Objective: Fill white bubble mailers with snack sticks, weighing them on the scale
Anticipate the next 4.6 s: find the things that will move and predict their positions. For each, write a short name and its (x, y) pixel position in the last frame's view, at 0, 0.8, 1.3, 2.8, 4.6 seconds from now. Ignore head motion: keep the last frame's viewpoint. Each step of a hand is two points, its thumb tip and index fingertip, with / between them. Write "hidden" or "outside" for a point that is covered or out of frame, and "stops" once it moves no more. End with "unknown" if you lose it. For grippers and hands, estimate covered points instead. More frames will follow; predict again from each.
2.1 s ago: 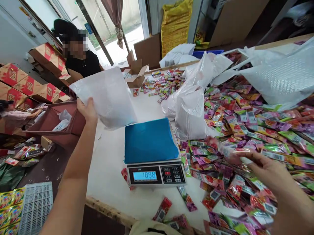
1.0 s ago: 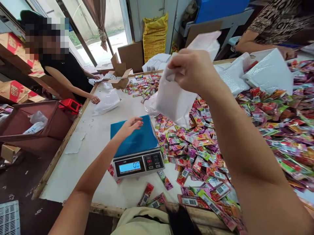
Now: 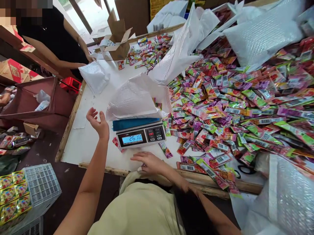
left hand: (101, 112)/(93, 108) (93, 119)/(87, 116) (108, 111)/(100, 106) (104, 117)/(101, 114) (109, 116)/(106, 113)
right hand: (143, 169)/(134, 163) (215, 131)/(215, 129) (164, 103)/(155, 100) (210, 99)/(202, 96) (183, 106)/(173, 105)

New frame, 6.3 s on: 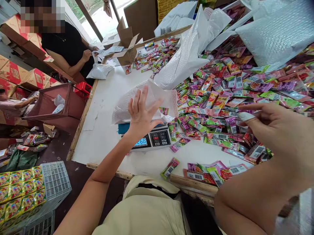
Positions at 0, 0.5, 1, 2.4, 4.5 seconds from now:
white bubble mailer: (140, 104) (117, 86) (105, 76) (93, 76) (93, 76)
white bubble mailer: (183, 59) (183, 59) (183, 59) (125, 116) (139, 111)
right hand: (247, 121)/(238, 108) (228, 111)/(223, 108) (204, 67)/(208, 56) (153, 108)/(145, 114) (154, 116)/(152, 115)

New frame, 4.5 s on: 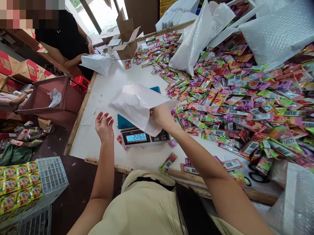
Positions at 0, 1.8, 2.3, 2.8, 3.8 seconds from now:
white bubble mailer: (139, 106) hidden (111, 80) stops
white bubble mailer: (294, 201) (294, 201) (294, 201) (313, 220) (133, 99)
right hand: (154, 111)/(151, 110) (236, 122)/(233, 117) (242, 130)/(238, 125) outside (144, 91)/(136, 98)

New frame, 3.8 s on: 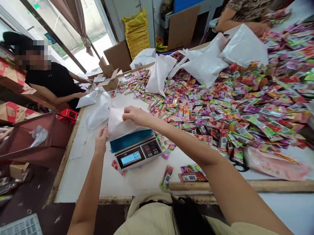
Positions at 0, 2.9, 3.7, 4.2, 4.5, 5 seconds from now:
white bubble mailer: (123, 123) (133, 122) stops
bunch of snack sticks: hidden hidden (149, 121) (185, 119) hidden hidden
left hand: (107, 127)/(107, 127) (97, 138)/(93, 138) (100, 138)/(97, 137) (98, 141)/(94, 140) (99, 140)/(95, 140) (101, 139)/(97, 139)
right hand: (130, 115)/(125, 122) (199, 116)/(197, 104) (154, 126)/(151, 126) (194, 123)/(194, 121) unknown

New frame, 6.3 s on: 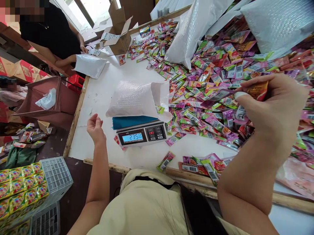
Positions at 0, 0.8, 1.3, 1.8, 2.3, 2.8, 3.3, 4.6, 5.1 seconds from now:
white bubble mailer: (138, 101) (138, 101) (138, 101) (138, 101) (138, 101) (138, 101) (138, 101) (107, 69) (99, 74)
bunch of snack sticks: hidden hidden (168, 102) (215, 101) (216, 102) (179, 101) (159, 101) hidden hidden
left hand: (100, 116)/(97, 116) (100, 115)/(97, 114) (101, 116)/(98, 115) (101, 117)/(98, 115) (102, 115)/(100, 112) (103, 115)/(101, 113) (104, 115)/(103, 113) (99, 81)/(95, 82) (98, 83)/(95, 85)
right hand: (241, 96)/(239, 88) (147, 110)/(139, 101) (177, 104)/(179, 104) (225, 109)/(228, 106) (226, 111)/(229, 110) (195, 107)/(196, 105) (159, 105)/(158, 103) (218, 114)/(214, 107) (243, 40)/(258, 25)

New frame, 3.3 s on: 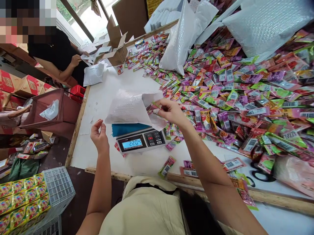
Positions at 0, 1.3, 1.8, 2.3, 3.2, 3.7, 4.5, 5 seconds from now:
white bubble mailer: (133, 108) (104, 81) (98, 85) (85, 77) stops
white bubble mailer: (262, 27) (262, 27) (262, 27) outside (257, 32) (120, 87) (132, 109) (132, 109)
left hand: (103, 124)/(102, 121) (98, 92)/(94, 93) (98, 92)/(95, 94) (106, 96)/(101, 92) (131, 122)/(132, 117) (110, 109)/(113, 101) (99, 122)/(92, 120) (102, 120)/(95, 118)
right hand: (154, 112)/(154, 110) (212, 117)/(209, 110) (229, 47)/(240, 34) (245, 53)/(251, 43) (220, 31)/(226, 26) (113, 64)/(121, 51) (188, 97)/(193, 94) (167, 105)/(164, 103)

